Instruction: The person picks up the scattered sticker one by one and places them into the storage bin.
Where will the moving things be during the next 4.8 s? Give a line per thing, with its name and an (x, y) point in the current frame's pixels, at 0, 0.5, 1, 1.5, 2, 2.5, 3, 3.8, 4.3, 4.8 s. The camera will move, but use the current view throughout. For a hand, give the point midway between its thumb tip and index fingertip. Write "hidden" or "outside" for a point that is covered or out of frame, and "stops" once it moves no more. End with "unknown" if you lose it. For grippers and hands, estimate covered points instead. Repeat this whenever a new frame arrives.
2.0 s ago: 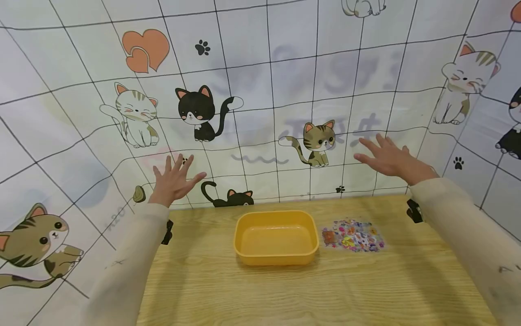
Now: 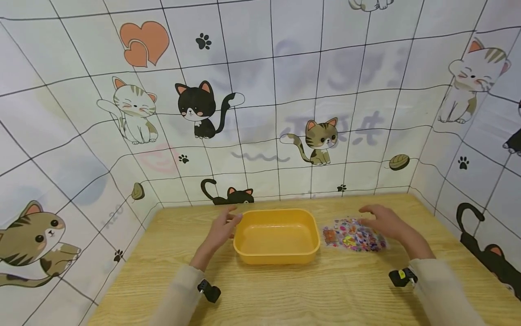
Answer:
clear sticker sheet with yellow and pink cartoon figures: (353, 235) (353, 235) (353, 235) (351, 233) (352, 233) (352, 232) (351, 229) (353, 214) (348, 210) (345, 207)
left hand: (243, 211) (245, 220) (245, 221) (245, 220) (246, 219) (246, 219) (246, 221) (248, 226) stops
right hand: (362, 216) (363, 224) (365, 229) (365, 232) (366, 230) (367, 236) (371, 227) (371, 213) (367, 209) (362, 206)

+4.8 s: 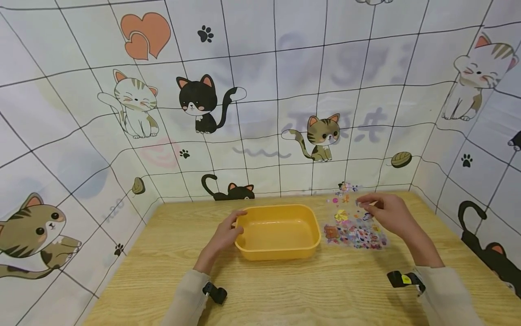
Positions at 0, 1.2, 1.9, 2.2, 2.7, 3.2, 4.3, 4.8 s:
clear sticker sheet with yellow and pink cartoon figures: (346, 204) (328, 197) (311, 202) (302, 207) (288, 215) (279, 221) (276, 234) (277, 235)
right hand: (363, 203) (344, 197) (324, 200) (314, 203) (296, 211) (286, 215) (293, 231) (292, 238)

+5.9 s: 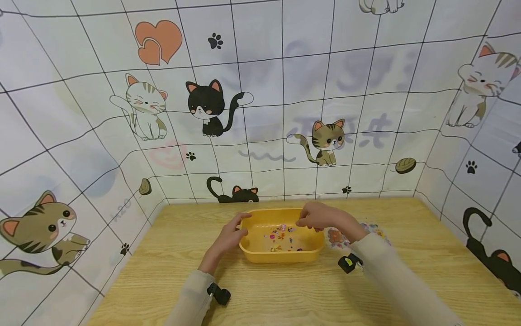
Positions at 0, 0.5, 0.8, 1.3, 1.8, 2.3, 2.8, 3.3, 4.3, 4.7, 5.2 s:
right hand: (301, 226) (326, 220) (342, 221) (364, 224) (373, 231) (373, 236) (372, 235) (373, 235) (376, 237) (378, 235) (380, 233)

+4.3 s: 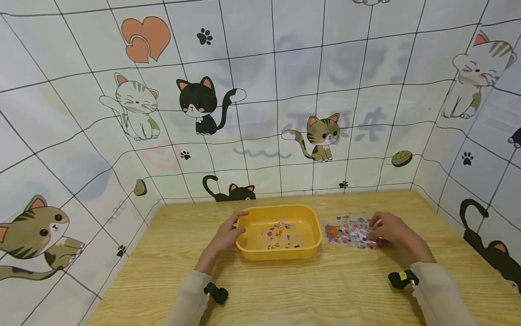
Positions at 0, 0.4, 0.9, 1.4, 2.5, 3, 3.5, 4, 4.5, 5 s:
clear sticker sheet with small multicolored stickers: (357, 231) (359, 230) (359, 229) (359, 226) (358, 216) (355, 213) (350, 211) (345, 209) (336, 209) (325, 209)
right hand: (373, 232) (374, 230) (377, 228) (376, 221) (371, 207) (367, 206) (364, 204) (360, 202) (352, 202) (339, 200)

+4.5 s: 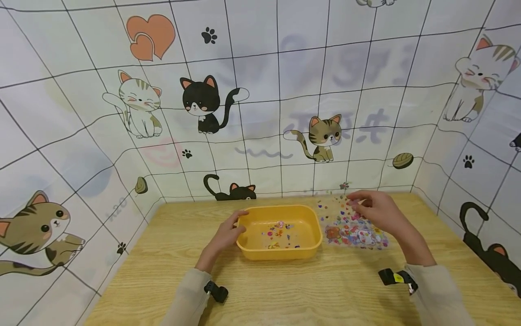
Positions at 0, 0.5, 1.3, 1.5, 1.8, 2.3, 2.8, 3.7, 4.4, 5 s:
clear sticker sheet with small multicolored stickers: (339, 209) (327, 209) (302, 217) (294, 222) (284, 229) (276, 231) (272, 231) (273, 235) (277, 236) (279, 235)
right hand: (353, 203) (340, 201) (312, 206) (302, 210) (290, 213) (285, 219) (284, 218) (288, 228) (291, 236) (293, 237)

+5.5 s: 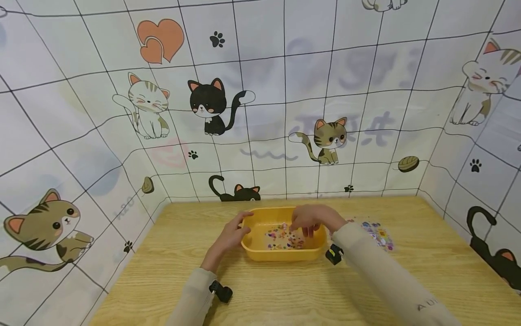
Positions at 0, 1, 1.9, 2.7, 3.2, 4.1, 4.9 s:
right hand: (297, 233) (327, 221) (356, 218) (368, 223) (373, 230) (375, 236) (376, 243)

